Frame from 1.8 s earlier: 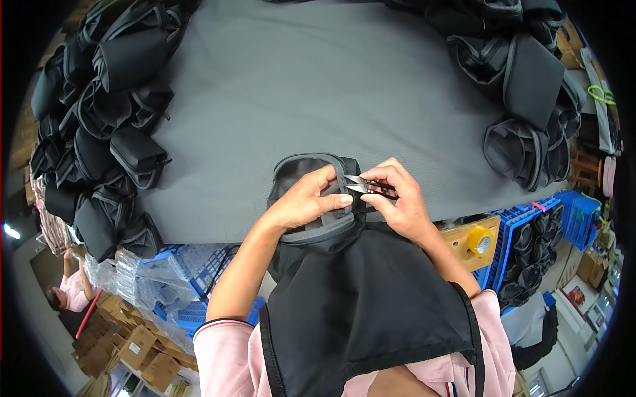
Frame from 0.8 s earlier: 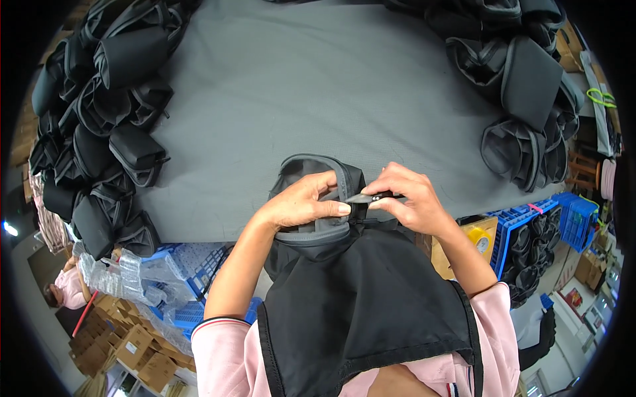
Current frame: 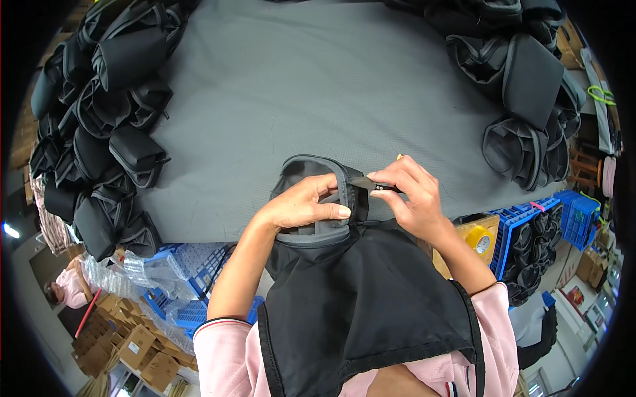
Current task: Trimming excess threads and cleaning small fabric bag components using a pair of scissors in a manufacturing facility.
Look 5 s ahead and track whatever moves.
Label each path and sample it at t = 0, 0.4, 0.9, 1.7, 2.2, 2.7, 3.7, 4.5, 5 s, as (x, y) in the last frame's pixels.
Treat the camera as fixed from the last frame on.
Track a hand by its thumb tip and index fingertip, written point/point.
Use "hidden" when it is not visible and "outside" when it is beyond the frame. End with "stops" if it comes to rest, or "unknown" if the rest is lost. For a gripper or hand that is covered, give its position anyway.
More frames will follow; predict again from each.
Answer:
black thread snips with orange cord: (376, 186) (375, 189) (380, 189) (378, 209) (392, 217) (392, 183) (540, 170) (544, 217) (477, 149)
black pouch with gray trim: (318, 202) (318, 203) (320, 202) (322, 201) (335, 189) (183, 144) hidden hidden hidden
black pouch with gray trim: (515, 152) (515, 152) (515, 152) (515, 152) (515, 152) (515, 152) (512, 156) (366, 171) (312, 156)
black pouch with gray trim: (533, 79) (533, 79) (533, 79) (533, 79) (533, 79) (533, 79) (533, 79) (533, 79) (461, 103)
left hand: (350, 215)/(355, 193) (351, 216)/(353, 197) (353, 216)/(356, 197) (347, 185)/(351, 170) (345, 209)/(355, 178) (152, 150)/(150, 155) (383, 142)/(392, 121) (385, 224)/(378, 187) (355, 194)/(333, 178)
right hand: (375, 192)/(375, 176) (376, 193)/(374, 177) (378, 196)/(379, 181) (372, 216)/(375, 199) (388, 222)/(390, 212) (380, 196)/(384, 175) (533, 170)/(543, 161) (533, 197)/(541, 190) (482, 147)/(474, 139)

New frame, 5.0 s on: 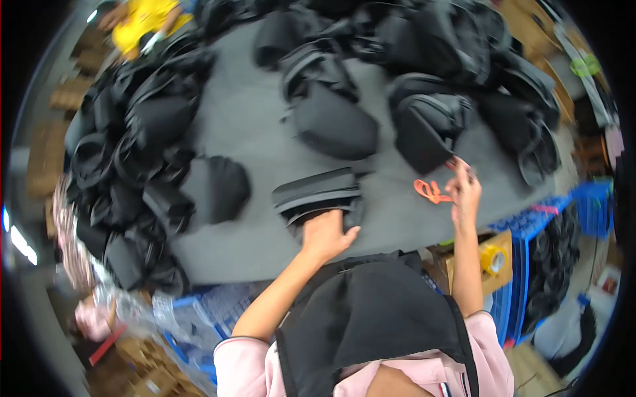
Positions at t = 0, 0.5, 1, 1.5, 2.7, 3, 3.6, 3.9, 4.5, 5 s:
black thread snips with orange cord: (460, 169) (421, 220) (349, 206) (365, 229) (356, 227) (351, 237) (350, 235) (338, 235) (334, 223) (349, 220)
black pouch with gray trim: (318, 202) (289, 228) (290, 225) (299, 234) (302, 231) (302, 227) (299, 222) (297, 222) (297, 228) (305, 241)
black pouch with gray trim: (430, 131) (439, 152) stops
left hand: (356, 230)/(336, 218) (328, 235)/(313, 227) (323, 223)/(314, 228) (331, 226)/(326, 232) (331, 222)/(327, 234) (329, 216)/(326, 232) (322, 208)/(326, 221) (320, 207)/(322, 219) (316, 253)/(298, 240) (337, 264)/(336, 261)
right hand: (463, 165)/(457, 160) (420, 212)/(417, 210) (339, 212)/(339, 215) (359, 234)/(357, 223) (352, 230)/(348, 219) (348, 244)/(346, 230) (347, 240)/(342, 229) (340, 240)/(332, 227) (328, 232)/(321, 224) (339, 236)/(340, 234)

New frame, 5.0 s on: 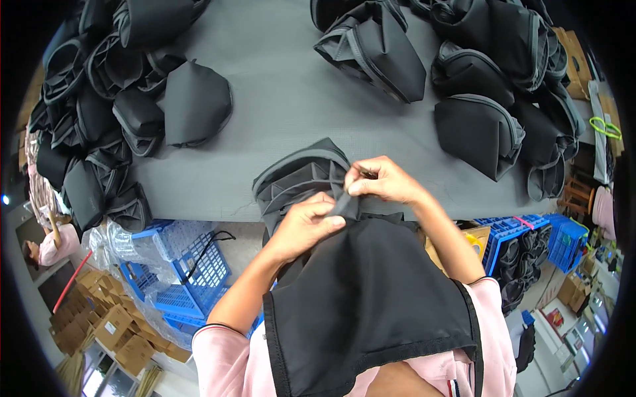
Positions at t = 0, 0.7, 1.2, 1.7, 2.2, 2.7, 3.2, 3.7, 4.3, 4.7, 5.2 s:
black thread snips with orange cord: (366, 173) (372, 206) (384, 199) (386, 194) (372, 199) (349, 126) (390, 180) (379, 177) (379, 179) (387, 171) (371, 169)
black pouch with gray trim: (303, 185) (319, 175) (320, 180) (324, 181) (319, 168) (306, 169) (309, 165) (308, 164) (310, 164) (309, 165) (311, 170)
left hand: (344, 222)/(341, 217) (361, 218)/(354, 204) (353, 207)/(344, 204) (350, 196)/(327, 218) (296, 131)/(313, 132) (353, 160)/(338, 163) (358, 149)/(341, 157) (359, 147)/(342, 156) (360, 146)/(342, 155) (364, 162)/(337, 160) (338, 166)/(330, 163)
right hand: (351, 189)/(350, 186) (377, 212)/(376, 195) (376, 206)/(377, 192) (378, 202)/(380, 188) (355, 201)/(372, 179) (338, 136)/(343, 140) (381, 181)/(385, 167) (375, 181)/(376, 167) (374, 184)/(372, 173) (377, 178)/(378, 168) (358, 175)/(361, 174)

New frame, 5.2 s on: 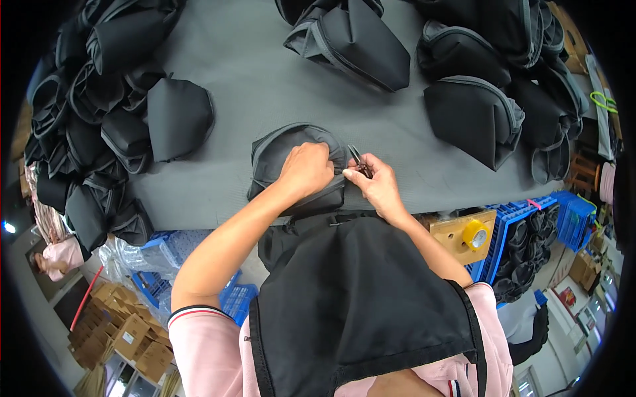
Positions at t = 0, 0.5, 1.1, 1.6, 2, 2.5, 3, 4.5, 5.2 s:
black thread snips with orange cord: (361, 164) (369, 172) (362, 174) (375, 150) (340, 145) (386, 174) (360, 172) (357, 176) (359, 194)
black pouch with gray trim: (298, 171) (302, 177) (302, 177) (303, 175) (299, 176) (301, 178) (308, 188) stops
left hand: (326, 164)/(318, 161) (338, 162)/(325, 164) (337, 161)/(325, 163) (338, 164)/(325, 163) (351, 184)/(333, 175) (346, 176)/(339, 162) (350, 187)/(346, 174) (348, 194)/(335, 183) (325, 174)/(326, 163)
right hand: (347, 171)/(352, 170) (360, 179)/(364, 170) (365, 180)/(363, 170) (353, 155)/(363, 142) (344, 147)/(346, 138) (374, 176)/(381, 161) (364, 175)/(364, 161) (357, 180)/(359, 167) (358, 201)/(355, 184)

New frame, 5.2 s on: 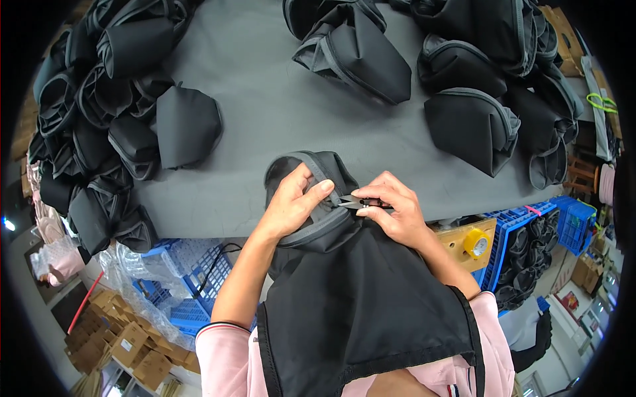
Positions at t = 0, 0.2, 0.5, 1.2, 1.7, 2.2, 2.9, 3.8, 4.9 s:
black thread snips with orange cord: (363, 202) (363, 201) (378, 199) (254, 96) (190, 71) (268, 86) (315, 112) (273, 95) (101, 215)
black pouch with gray trim: (312, 200) (311, 199) (291, 200) (144, 201) (149, 208) stops
black pouch with gray trim: (188, 127) (188, 127) (188, 127) (188, 127) (189, 125) (240, 141) (275, 164) (280, 166) (280, 166)
black pouch with gray trim: (135, 230) (135, 230) (135, 230) (135, 230) (135, 230) (138, 238) (129, 253) (131, 241) (125, 230)
black pouch with logo: (90, 221) (90, 221) (90, 221) (90, 221) (90, 221) (90, 221) (90, 221) (90, 221) (83, 208)
left hand: (331, 184)/(332, 173) (333, 183)/(334, 170) (300, 207)/(299, 191) (174, 208)/(144, 204) (179, 216)/(152, 234) (162, 235)/(147, 240) (148, 247)/(131, 248) (145, 238)/(136, 250) (127, 226)/(133, 237)
right hand: (362, 209)/(359, 193) (361, 207)/(358, 194) (370, 206)/(369, 189) (237, 108)/(243, 113) (184, 88)/(192, 75) (261, 104)/(273, 100) (307, 130)/(319, 124) (253, 113)/(256, 107) (98, 206)/(92, 217)

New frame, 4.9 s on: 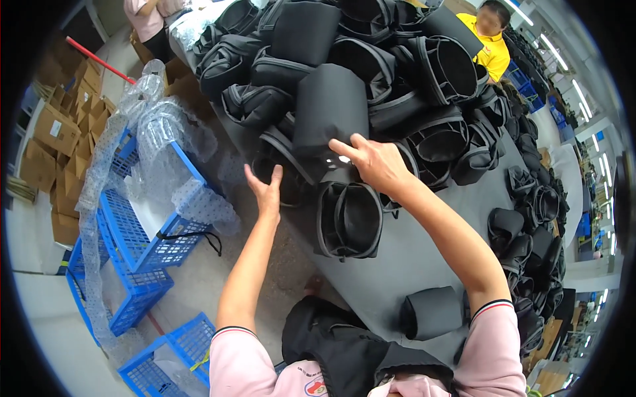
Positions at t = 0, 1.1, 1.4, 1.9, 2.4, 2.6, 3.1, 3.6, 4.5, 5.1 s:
black thread snips with orange cord: (343, 160) (454, 271) (497, 338) (436, 341) (476, 328) (441, 341) (442, 338) (443, 335) (446, 350) (445, 353)
black pouch with gray trim: (433, 313) (433, 313) (433, 313) (410, 305) (450, 315) (433, 315) (410, 323) (412, 333) (415, 331) (427, 326)
black pouch with gray trim: (281, 169) (292, 180) (292, 180) hidden hidden hidden hidden hidden hidden hidden
left hand: (283, 167)/(249, 165) (254, 216)/(244, 211) (385, 296)/(385, 276) (438, 278)/(418, 269) (460, 273)/(465, 271) (428, 292)/(424, 282) (427, 333)/(416, 324) (427, 353)/(424, 340) (428, 348)/(424, 344) (445, 340)/(436, 337)
right hand: (353, 154)/(336, 141) (439, 263)/(437, 253) (487, 329)/(483, 325) (434, 339)/(429, 333) (467, 335)/(471, 328) (438, 342)/(440, 340) (433, 356)/(434, 353) (432, 341)/(432, 341) (440, 351)/(437, 351) (441, 351)/(442, 346)

